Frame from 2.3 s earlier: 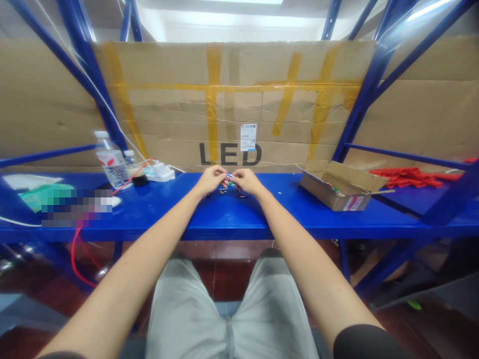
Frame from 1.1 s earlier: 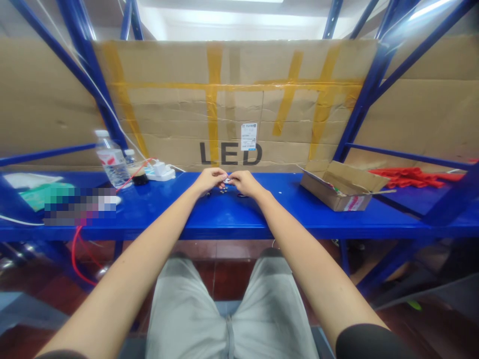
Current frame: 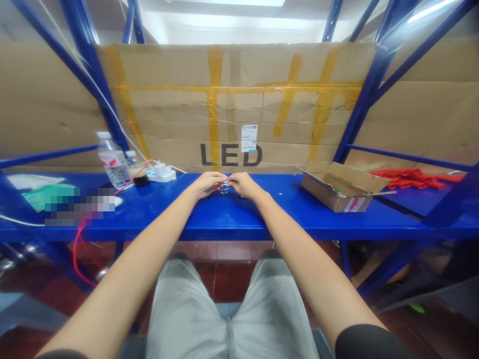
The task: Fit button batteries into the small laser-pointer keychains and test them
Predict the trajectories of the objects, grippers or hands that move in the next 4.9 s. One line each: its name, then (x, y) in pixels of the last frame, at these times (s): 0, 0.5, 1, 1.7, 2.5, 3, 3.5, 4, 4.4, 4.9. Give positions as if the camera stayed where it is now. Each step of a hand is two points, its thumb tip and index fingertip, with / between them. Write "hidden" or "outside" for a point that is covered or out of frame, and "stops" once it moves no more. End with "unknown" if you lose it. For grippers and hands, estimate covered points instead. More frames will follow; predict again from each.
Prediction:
purple laser-pointer keychain: (228, 179) (224, 180) (230, 182) (225, 178) (209, 176) hidden hidden hidden hidden hidden
left hand: (228, 179)/(227, 179) (226, 176)/(223, 176) (234, 185)/(233, 186) (224, 176)/(229, 177) (209, 178)/(212, 179) (211, 180)/(205, 186) (212, 191)/(209, 188) (213, 183)/(210, 185) (218, 184)/(224, 184) (218, 184)/(220, 184)
right hand: (227, 183)/(224, 185) (237, 175)/(235, 178) (249, 183)/(250, 185) (246, 194)/(246, 193) (245, 196)/(243, 194) (242, 197)/(243, 194) (240, 195)/(243, 192) (237, 185)/(244, 190) (238, 178)/(245, 187) (238, 178)/(243, 186)

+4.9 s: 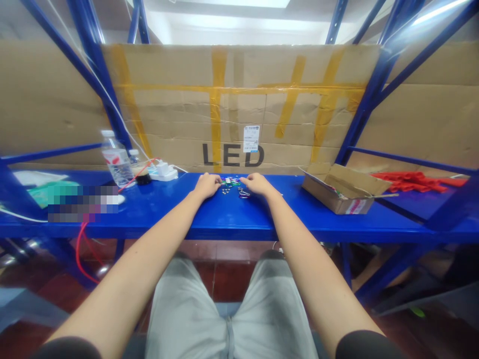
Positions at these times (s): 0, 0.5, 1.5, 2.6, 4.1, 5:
left hand: (220, 183)/(222, 184) (230, 172)/(232, 177) (231, 175)/(228, 184) (221, 183)/(224, 184) (218, 188)/(224, 186) (206, 187)/(201, 183)
right hand: (240, 178)/(245, 186) (235, 180)/(232, 182) (237, 177)/(241, 184) stops

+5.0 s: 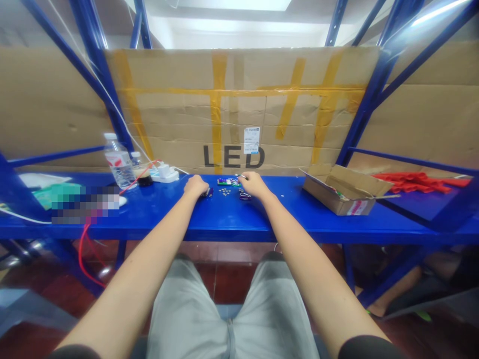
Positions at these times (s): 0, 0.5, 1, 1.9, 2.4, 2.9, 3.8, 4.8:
green laser-pointer keychain: (236, 183) (236, 183) (236, 183) (239, 177) (234, 177) (235, 176) (234, 182) (222, 183)
left hand: (207, 189)/(202, 185) (206, 185)/(200, 183) (206, 185)/(203, 183) (213, 173)/(213, 175) (235, 178)/(232, 176) (232, 176)/(230, 175) (233, 178)/(230, 176) (222, 184)/(223, 183)
right hand: (240, 178)/(241, 185) (237, 178)/(244, 185) (237, 178)/(245, 184) (235, 181)/(238, 176) (234, 178)/(237, 176) (236, 177)/(238, 174) (236, 183)/(236, 183) (245, 179)/(244, 180)

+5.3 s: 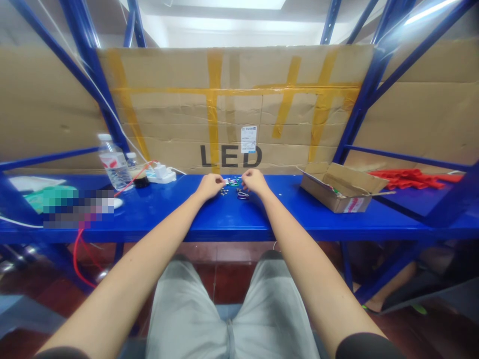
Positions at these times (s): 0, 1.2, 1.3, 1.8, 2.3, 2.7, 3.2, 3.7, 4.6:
green laser-pointer keychain: (219, 182) (219, 182) (219, 182) (219, 182) (220, 182) (221, 178) (229, 178) stops
left hand: (225, 183)/(225, 185) (205, 180)/(201, 183) (208, 181)/(203, 183) (215, 183)/(218, 182) (216, 186)/(219, 184) (220, 178)/(223, 176) (223, 176)/(230, 177) (232, 181)/(232, 181) (232, 176)/(230, 181)
right hand: (243, 179)/(242, 179) (253, 189)/(255, 185) (252, 190)/(254, 186) (248, 186)/(249, 184) (247, 182)/(245, 184) (240, 175)/(238, 175) (233, 180)/(236, 182) (236, 180)/(237, 182) (237, 176)/(237, 178)

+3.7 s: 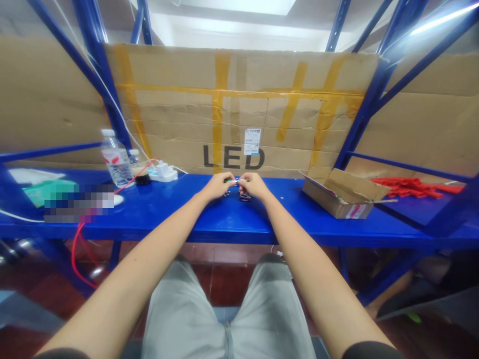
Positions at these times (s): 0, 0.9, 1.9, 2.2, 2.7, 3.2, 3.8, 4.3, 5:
left hand: (235, 182)/(235, 182) (235, 177)/(233, 182) (217, 187)/(221, 190) (217, 186)/(220, 186) (221, 168)/(220, 166) (205, 188)/(201, 183) (238, 183)/(235, 176) (234, 177)/(233, 175) (237, 181)/(237, 179)
right hand: (239, 181)/(240, 183) (240, 177)/(241, 179) (241, 179)/(240, 181) (240, 179)/(240, 182) (242, 179)/(240, 178) (241, 180)/(240, 180) (237, 178)/(242, 175) (238, 174)/(241, 173) (238, 182)/(239, 183)

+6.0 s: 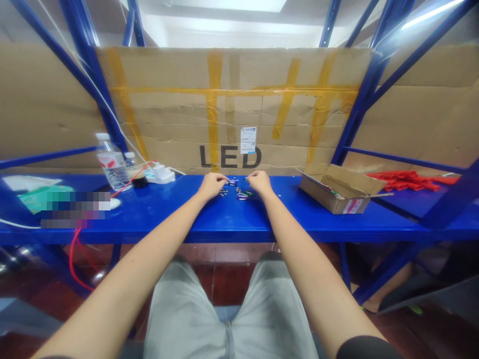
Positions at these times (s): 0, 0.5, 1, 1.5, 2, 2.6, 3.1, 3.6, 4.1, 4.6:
left hand: (226, 181)/(229, 181) (229, 194)/(238, 190) (227, 191)/(235, 189) (228, 191)/(238, 190) (229, 191)/(238, 189) (231, 192)/(239, 190) (232, 193)/(240, 190) (232, 193)/(242, 191) (220, 179)/(225, 179) (222, 181)/(221, 187)

